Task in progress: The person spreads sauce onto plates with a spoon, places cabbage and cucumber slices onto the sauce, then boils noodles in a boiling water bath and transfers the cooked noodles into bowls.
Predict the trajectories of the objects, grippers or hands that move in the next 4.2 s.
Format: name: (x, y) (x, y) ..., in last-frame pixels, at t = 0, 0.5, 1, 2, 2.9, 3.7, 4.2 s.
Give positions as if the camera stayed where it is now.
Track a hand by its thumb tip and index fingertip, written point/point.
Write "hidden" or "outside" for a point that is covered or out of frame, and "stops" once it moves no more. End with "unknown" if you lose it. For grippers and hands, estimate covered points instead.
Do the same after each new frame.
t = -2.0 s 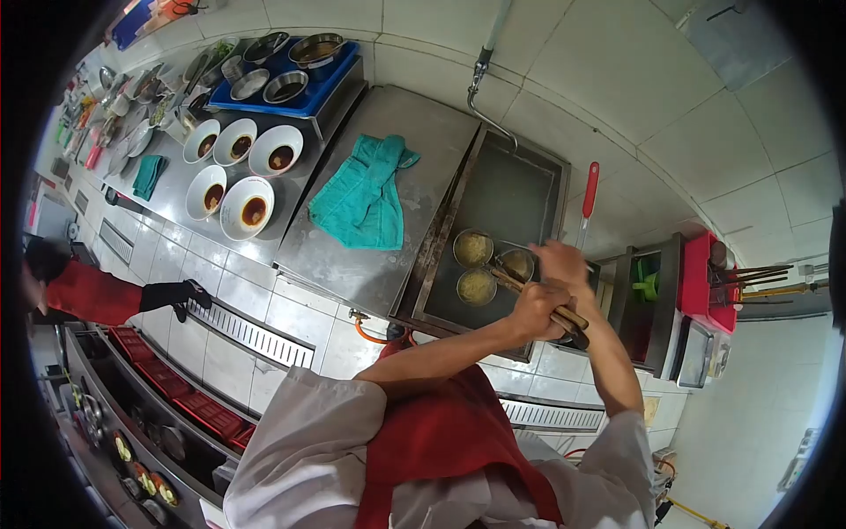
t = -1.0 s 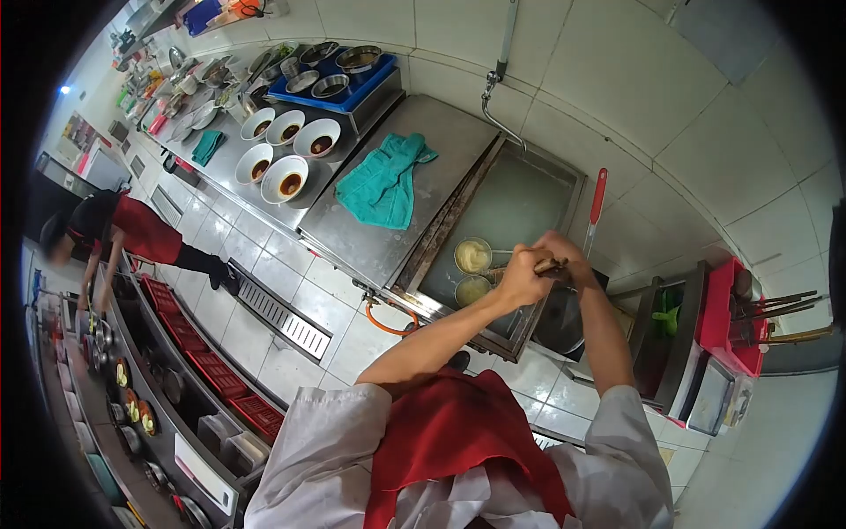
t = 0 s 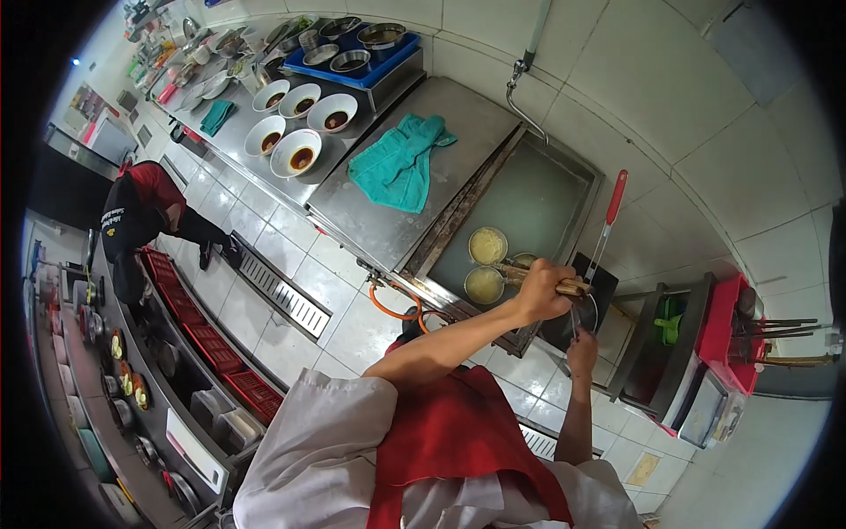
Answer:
white bowl with sauce: (271, 95) (271, 95) (271, 95) (275, 100) (240, 107) (407, 277) (438, 278)
noodle strainer with wooden handle: (484, 284) (476, 276) (496, 266) (465, 187) (470, 186) (502, 293) (510, 309)
noodle strainer with dark handle: (524, 264) (525, 253) (526, 245) (534, 233) stops
left hand: (577, 280)/(561, 288) (582, 231)/(569, 237) (329, 200)/(332, 196) (266, 104)/(268, 112) (225, 115)/(231, 116) (378, 246)/(398, 254) (410, 243)/(425, 256)
right hand: (575, 340)/(579, 327) (545, 277)/(525, 274) (556, 198)/(549, 200) (537, 214)/(536, 218) (544, 224)/(542, 232) (547, 310)/(540, 320) (552, 337)/(543, 347)

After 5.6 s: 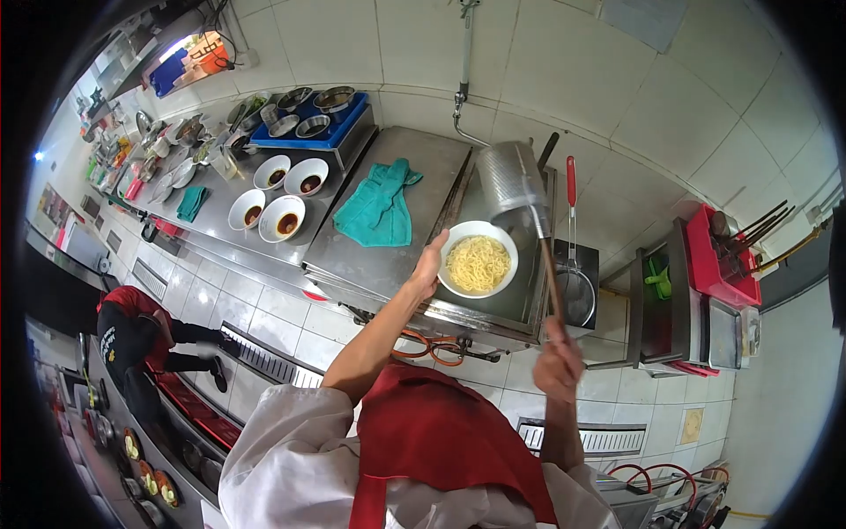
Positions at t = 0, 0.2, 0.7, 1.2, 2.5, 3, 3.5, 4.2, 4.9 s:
white bowl with sauce: (477, 259) (443, 269) (362, 291) (323, 243) (230, 203) (224, 191) stops
white bowl with sauce: (272, 172) (272, 172) (272, 172) (272, 172) (272, 172) (272, 172) (278, 180) (256, 171) (352, 266)
noodle strainer with wooden handle: (513, 183) (530, 239) (508, 281) (510, 273) stops
noodle strainer with wooden handle: (477, 248) (477, 248) (477, 248) (477, 248) (477, 248) (477, 248) (443, 201) (454, 182) (474, 195)
left hand: (443, 233)/(463, 243) (408, 246)/(427, 253) (314, 278)/(337, 278) (278, 229)/(299, 231) (212, 204)/(217, 207) (229, 178)/(226, 183) (268, 168)/(267, 168) (239, 161)/(243, 164) (314, 241)/(335, 245)
right hand: (561, 344)/(563, 341) (595, 328)/(591, 322) (534, 254)/(523, 254) (311, 237)/(315, 233) (514, 208)/(494, 210) (526, 193)/(522, 187) (457, 167)/(456, 172) (474, 152)/(476, 156) (494, 197)/(496, 196)

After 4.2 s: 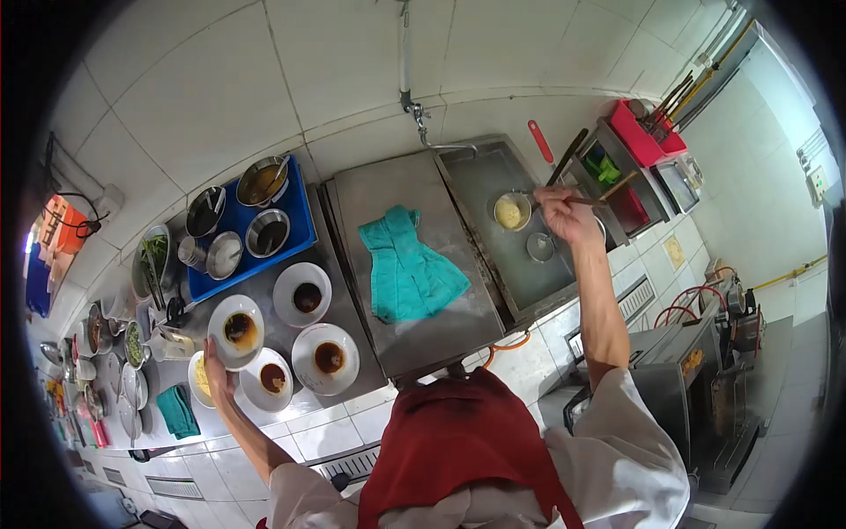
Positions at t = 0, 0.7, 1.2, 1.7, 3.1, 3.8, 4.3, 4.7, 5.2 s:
white bowl with sauce: (237, 332) (464, 345) (499, 291) (516, 224) (422, 344) (453, 326) (474, 301) (467, 298) (467, 306)
noodle strainer with wooden handle: (513, 210) (534, 212) (543, 218) (498, 178) (487, 207) stops
noodle strainer with dark handle: (517, 214) (517, 214) (517, 214) (517, 214) hidden (546, 204) (557, 204) (577, 192) (552, 214)
left hand: (208, 338)/(209, 335) (425, 357)/(428, 341) (473, 293)/(470, 285) (488, 214)/(498, 215) (381, 349)/(393, 333) (413, 333)/(420, 314) (437, 298)/(444, 284) (425, 298)/(434, 284) (429, 307)/(431, 293)
right hand: (559, 183)/(567, 188) (593, 216)/(597, 216) (611, 260)/(613, 261) (571, 313)/(569, 311) (551, 187)/(519, 187) (569, 142)/(567, 132) (580, 154)/(582, 147) (609, 154)/(598, 140) (605, 214)/(615, 219)

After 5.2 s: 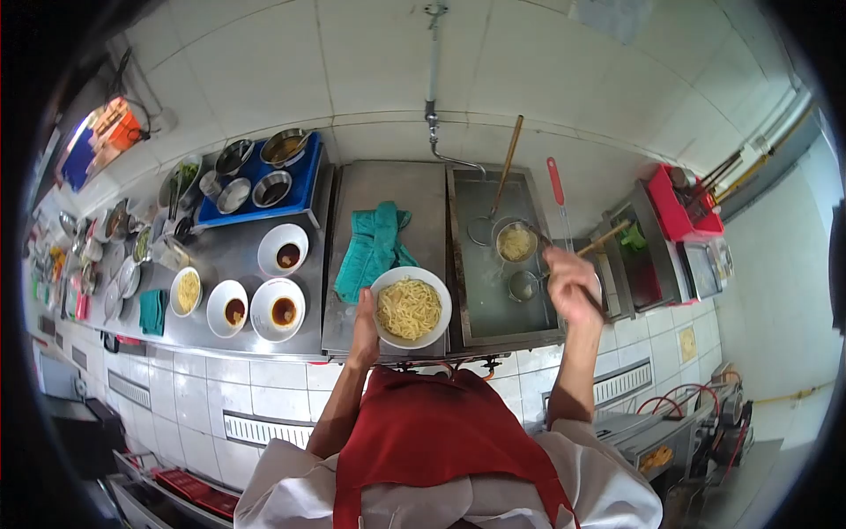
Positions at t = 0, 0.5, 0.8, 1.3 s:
white bowl with sauce: (408, 307) (412, 308) (420, 307) (428, 305)
noodle strainer with dark handle: (516, 241) (490, 243) (491, 242) (508, 251)
left hand: (365, 291)/(380, 284) (369, 296)/(381, 287) (375, 297)/(389, 293) (384, 290)/(397, 283)
right hand: (564, 250)/(574, 258) (540, 273)/(536, 272) (545, 268)/(542, 270) (560, 274)/(553, 269)

